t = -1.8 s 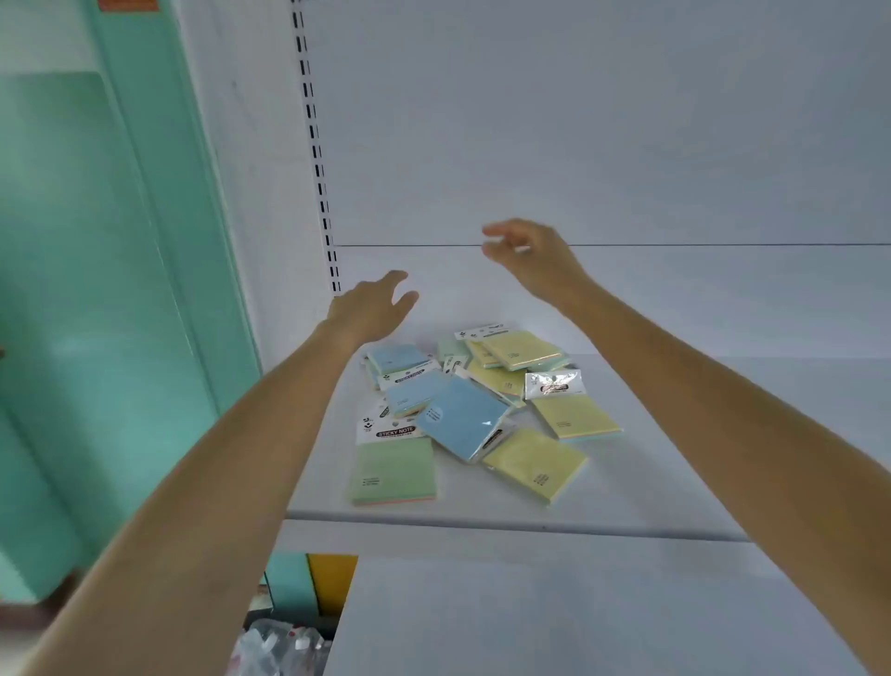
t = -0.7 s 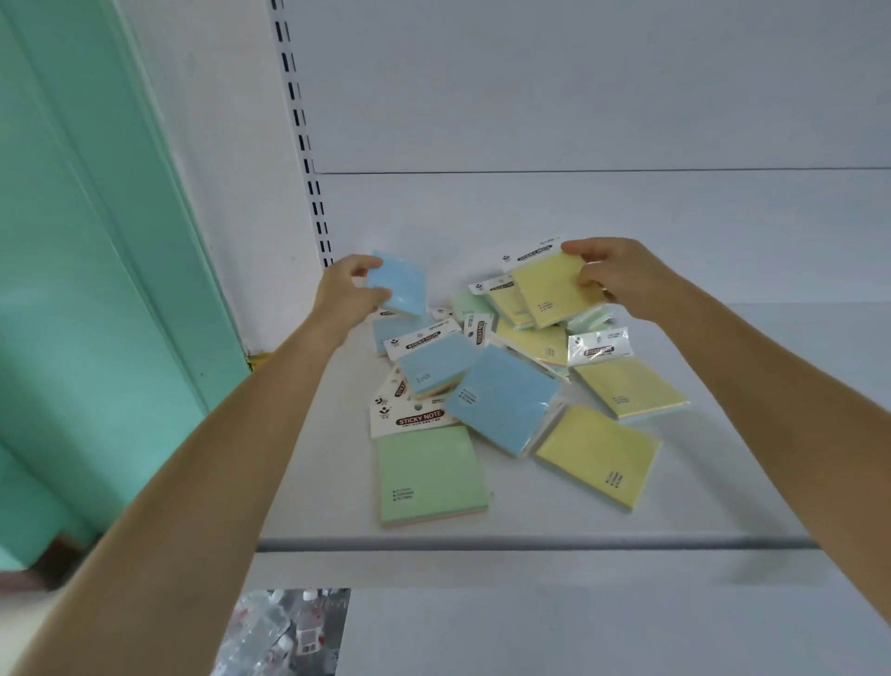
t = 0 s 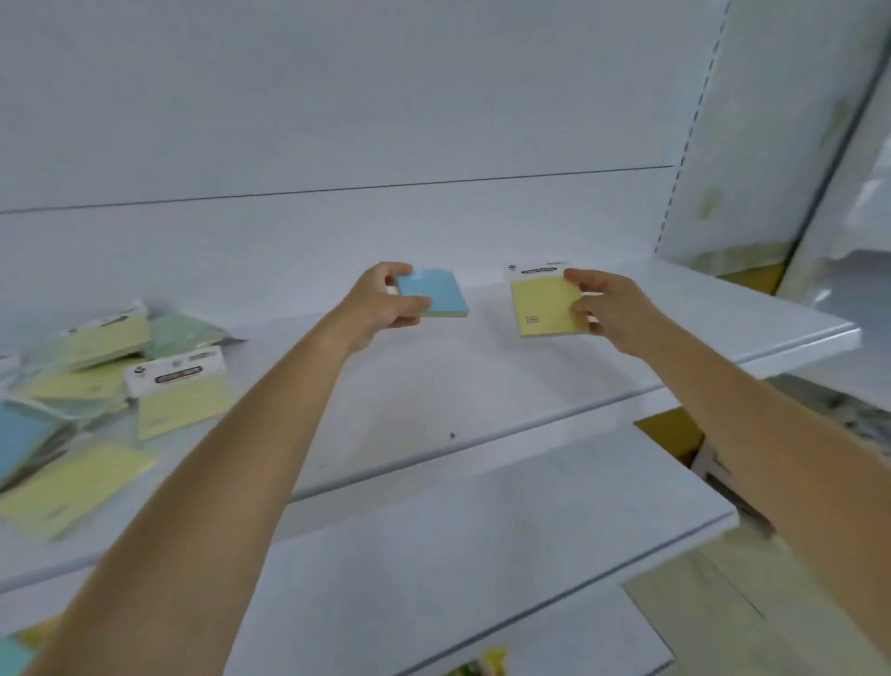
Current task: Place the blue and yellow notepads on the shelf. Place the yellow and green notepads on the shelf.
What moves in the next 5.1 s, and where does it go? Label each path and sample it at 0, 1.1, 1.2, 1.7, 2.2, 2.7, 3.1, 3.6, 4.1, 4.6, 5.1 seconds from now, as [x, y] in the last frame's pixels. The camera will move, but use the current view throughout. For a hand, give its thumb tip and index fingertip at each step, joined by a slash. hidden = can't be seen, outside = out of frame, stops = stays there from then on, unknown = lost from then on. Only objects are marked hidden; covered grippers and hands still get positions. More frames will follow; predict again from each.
blue notepad: [432, 293] [619, 277] [618, 277] [623, 277] [614, 277] [610, 279] stops
yellow notepad: [547, 302] [658, 268] [654, 269] [660, 266] [659, 266] [672, 269] stops
yellow notepad: [104, 339] [104, 339] [104, 339] [104, 339] [104, 339] [104, 339] [104, 339] [104, 339] [104, 339] [126, 337] [107, 308]
green notepad: [181, 334] [181, 334] [181, 334] [181, 334] [181, 334] [181, 334] [181, 334] [181, 334] [181, 334] [191, 329] [224, 312]
left hand: [430, 301]/[413, 272] [606, 272]/[591, 261] [605, 272]/[591, 263] [627, 283]/[604, 276] [621, 282]/[598, 275] [567, 222]/[542, 211] [356, 282]/[325, 266] [21, 330]/outside [91, 324]/[56, 312] [111, 338]/[99, 308] [92, 311]/[82, 280]
right hand: [576, 309]/[562, 277] [690, 263]/[667, 254] [686, 262]/[663, 256] [667, 273]/[660, 267] [668, 271]/[661, 263] [607, 283]/[587, 268] [441, 349]/[413, 329] [212, 343]/[201, 330] [166, 328]/[189, 314] [198, 329]/[234, 304] [261, 309]/[248, 283]

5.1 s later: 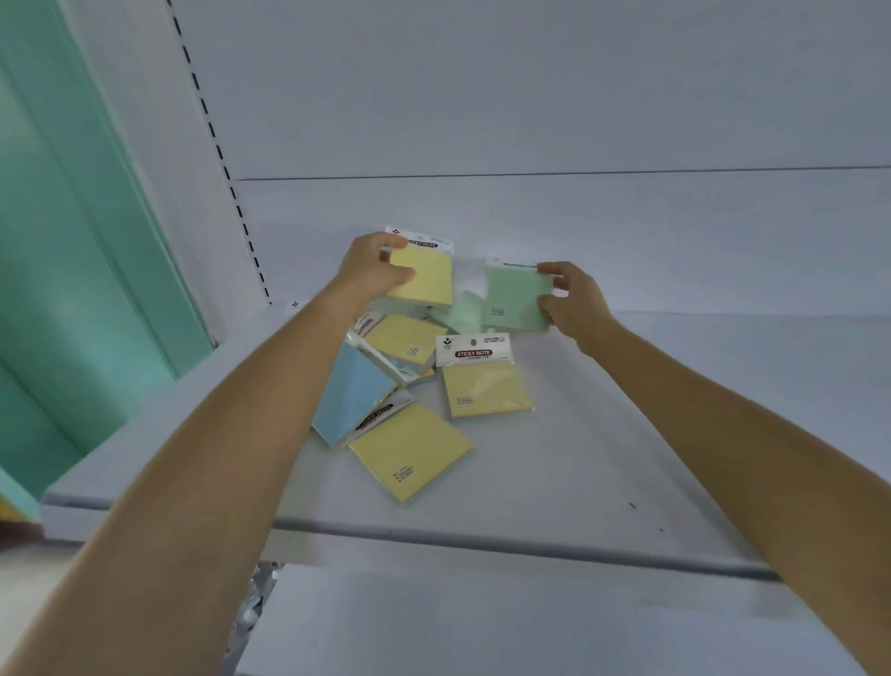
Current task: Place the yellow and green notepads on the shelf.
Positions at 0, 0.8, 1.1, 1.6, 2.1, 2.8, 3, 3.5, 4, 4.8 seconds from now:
yellow notepad: [420, 273] outside outside [843, 270] outside outside outside outside outside outside
green notepad: [518, 297] outside outside outside outside stops
left hand: [414, 276]/[408, 245] outside outside [847, 269]/[820, 237] outside outside outside outside outside [413, 308]/[389, 292]
right hand: [551, 300]/[539, 268] outside outside outside outside outside outside outside outside [544, 341]/[524, 321]

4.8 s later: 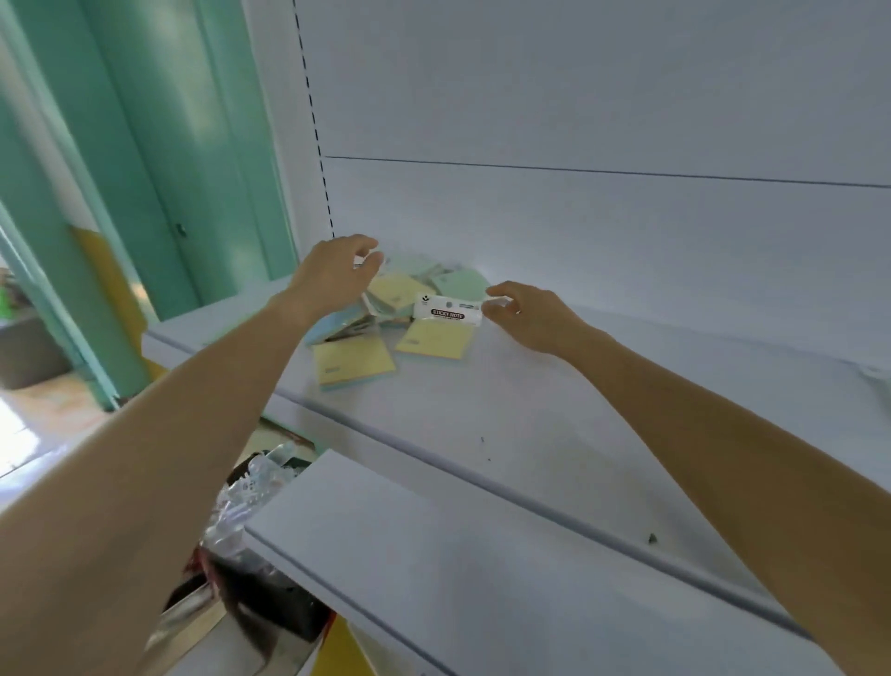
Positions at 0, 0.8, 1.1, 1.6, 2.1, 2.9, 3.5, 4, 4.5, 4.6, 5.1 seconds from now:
yellow notepad: [400, 290] [400, 290] [395, 289] [412, 279] [404, 248] [820, 366] [814, 334] outside outside outside outside
green notepad: [462, 283] [462, 283] [472, 282] [485, 279] [500, 264] outside outside outside stops
left hand: [379, 255]/[375, 243] [411, 285]/[410, 266] [407, 286]/[415, 267] [421, 273]/[432, 249] [413, 239]/[413, 215] [818, 342]/[791, 313] [794, 317]/[794, 284] outside outside outside outside
right hand: [484, 305]/[486, 291] [459, 291]/[492, 273] [477, 293]/[497, 270] [499, 297]/[506, 265] [519, 279]/[527, 241] outside outside outside outside outside outside

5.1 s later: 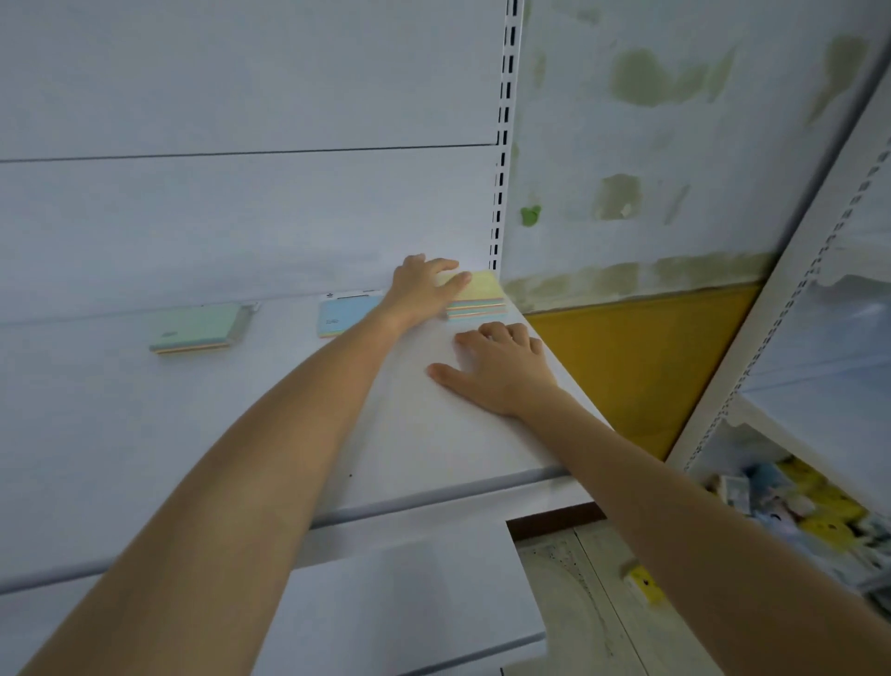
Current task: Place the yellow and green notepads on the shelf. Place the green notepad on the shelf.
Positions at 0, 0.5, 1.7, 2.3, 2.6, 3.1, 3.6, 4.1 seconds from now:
green notepad: outside outside outside outside outside outside [137, 393] [189, 295]
left hand: [469, 278]/[455, 269] [97, 280]/[97, 255] outside outside outside outside outside/[0, 295] [22, 276]/[41, 247]
right hand: [432, 363]/[457, 339] [124, 395]/[164, 344] outside outside outside outside [166, 401]/[180, 346] [215, 299]/[228, 261]

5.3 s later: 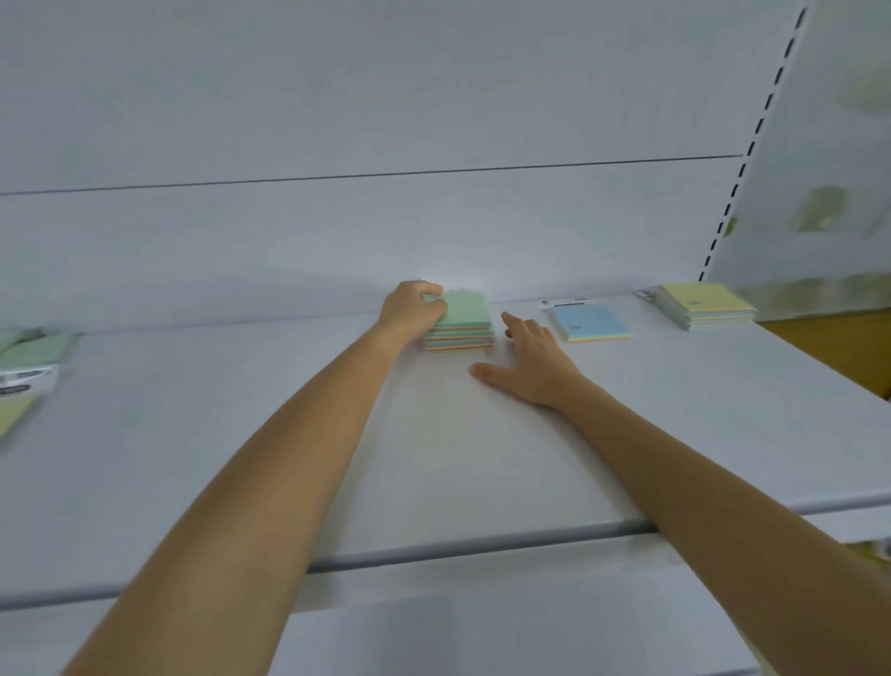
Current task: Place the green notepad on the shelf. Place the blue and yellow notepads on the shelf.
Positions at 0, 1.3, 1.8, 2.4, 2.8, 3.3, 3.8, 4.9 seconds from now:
blue notepad: outside outside outside outside [111, 338] [494, 282] [602, 305] [618, 313]
yellow notepad: [11, 413] [11, 413] outside [34, 387] [278, 369] [618, 316] [744, 291] [724, 286]
left hand: [442, 304]/[441, 290] outside outside outside [90, 314]/[101, 285] [464, 267]/[457, 252] [581, 286]/[568, 272] [610, 323]/[578, 309]
right hand: [470, 366]/[503, 309] outside/[11, 376] outside/[15, 359] [69, 381]/[53, 346] [317, 369]/[295, 329] [658, 324]/[630, 284] [782, 301]/[758, 264] [695, 304]/[689, 285]

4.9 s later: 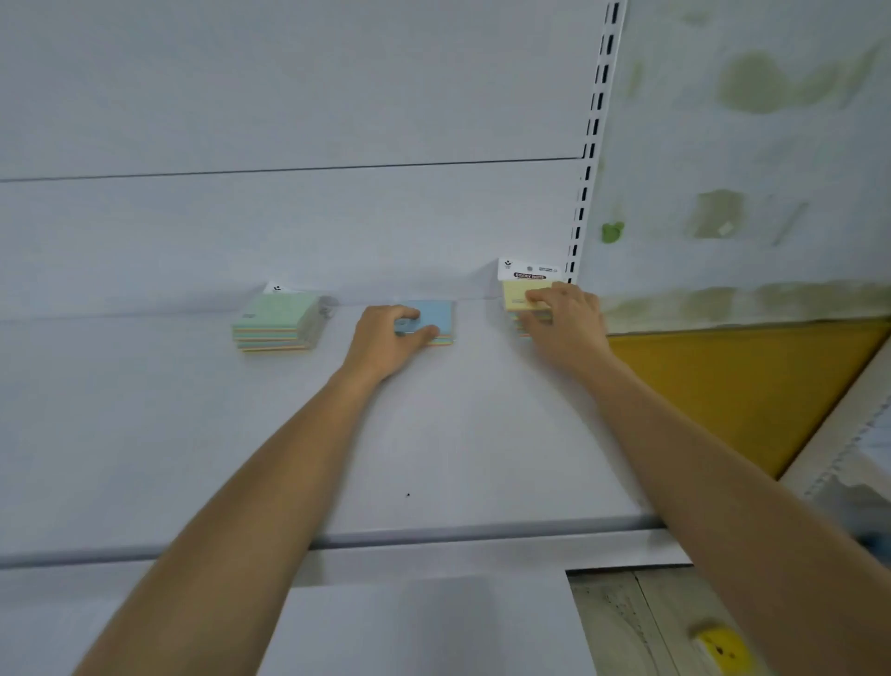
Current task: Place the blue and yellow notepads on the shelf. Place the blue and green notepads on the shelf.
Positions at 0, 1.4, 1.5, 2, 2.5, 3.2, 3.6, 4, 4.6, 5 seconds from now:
blue notepad: [426, 319] hidden hidden hidden hidden hidden [469, 317] stops
yellow notepad: [530, 294] hidden hidden hidden hidden hidden [553, 295] stops
blue notepad: outside outside outside outside outside outside outside [84, 318] [161, 270] [228, 254]
green notepad: outside outside outside outside outside outside outside [166, 383] [263, 295] [270, 305]
left hand: [434, 329]/[415, 313] outside outside outside outside outside outside [52, 320]/[71, 277] [135, 271]/[146, 238] [207, 256]/[211, 223]
right hand: [522, 312]/[529, 292] outside outside outside outside outside outside [204, 397]/[215, 336] [290, 288]/[302, 262] [317, 294]/[338, 262]

